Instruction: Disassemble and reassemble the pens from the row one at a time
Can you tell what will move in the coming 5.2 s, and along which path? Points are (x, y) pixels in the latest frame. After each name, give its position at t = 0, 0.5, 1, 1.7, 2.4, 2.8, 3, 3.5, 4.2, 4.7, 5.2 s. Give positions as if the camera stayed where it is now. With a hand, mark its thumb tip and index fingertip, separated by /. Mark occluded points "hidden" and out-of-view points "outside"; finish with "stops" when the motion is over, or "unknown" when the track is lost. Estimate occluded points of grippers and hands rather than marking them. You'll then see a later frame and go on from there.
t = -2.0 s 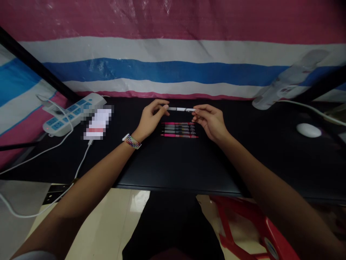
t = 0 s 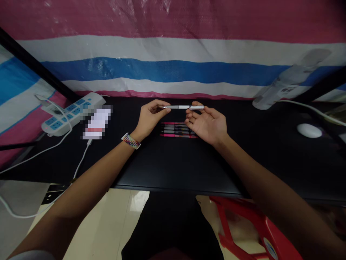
white pen with gray grip: (183, 107) (183, 107) (183, 107) (182, 106) (183, 107) (184, 107) (183, 107) (183, 107) (185, 106) (180, 117) (179, 121)
left hand: (173, 110)/(169, 105) (173, 110)/(169, 107) (173, 109)/(169, 106) (171, 109)/(167, 106) (173, 110)/(168, 106) (173, 110)/(168, 106) (173, 110)/(168, 106) (173, 110)/(169, 107) (171, 110)/(167, 106) (170, 116)/(172, 117) (167, 119)/(170, 121)
right hand: (204, 105)/(195, 102) (204, 103)/(193, 100) (204, 104)/(193, 100) (201, 103)/(189, 100) (201, 104)/(195, 97) (203, 104)/(195, 99) (202, 104)/(196, 99) (201, 103)/(196, 100) (203, 98)/(192, 101) (190, 118)/(186, 117) (190, 120)/(184, 121)

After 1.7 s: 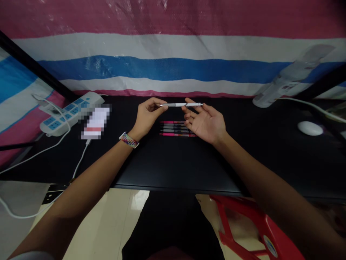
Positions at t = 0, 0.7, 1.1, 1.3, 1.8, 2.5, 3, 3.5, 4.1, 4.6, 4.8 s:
white pen with gray grip: (181, 105) (182, 106) (183, 105) (182, 105) (182, 106) (184, 104) (180, 116) (179, 120) stops
red pen with pink grip: (178, 134) (178, 134) (178, 134) (178, 134) (178, 134) (178, 134) (178, 134) (178, 134) (174, 141) (180, 117) (178, 112)
left hand: (170, 108)/(166, 104) (172, 109)/(167, 105) (172, 109)/(167, 105) (172, 109)/(167, 105) (172, 109)/(168, 106) (170, 109)/(166, 105) (169, 115)/(171, 115) (166, 118)/(170, 120) (169, 115)/(170, 118) (176, 115)/(175, 117) (172, 111)/(170, 115)
right hand: (201, 102)/(188, 98) (201, 103)/(194, 96) (202, 102)/(194, 97) (201, 102)/(195, 97) (201, 102)/(195, 98) (202, 96)/(192, 99) (190, 117)/(185, 116) (189, 119)/(183, 120) (173, 141)/(174, 141) (185, 114)/(185, 118) (188, 112)/(186, 113)

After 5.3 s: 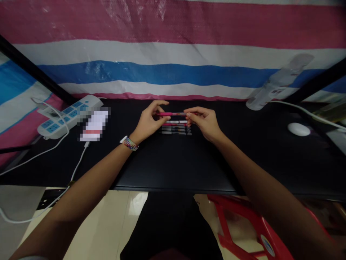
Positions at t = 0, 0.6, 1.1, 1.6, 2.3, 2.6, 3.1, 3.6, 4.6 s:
red pen with pink grip: (175, 114) (177, 112) (175, 112) (177, 107) (177, 107) (177, 112) (178, 113) (177, 113) (178, 109)
left hand: (172, 115)/(169, 110) (169, 110)/(166, 113) (165, 106)/(161, 120) (161, 108)/(161, 104) (162, 108)/(162, 105) (166, 109)/(164, 119) (171, 115)/(167, 104) (167, 110)/(168, 103) (168, 114)/(162, 106)
right hand: (185, 114)/(184, 112) (187, 111)/(187, 110) (188, 110)/(188, 109) (196, 107)/(195, 106) (198, 108)/(196, 106) (190, 113)/(189, 110) (189, 112)/(188, 111) (188, 113)/(188, 110) (197, 104)/(186, 104)

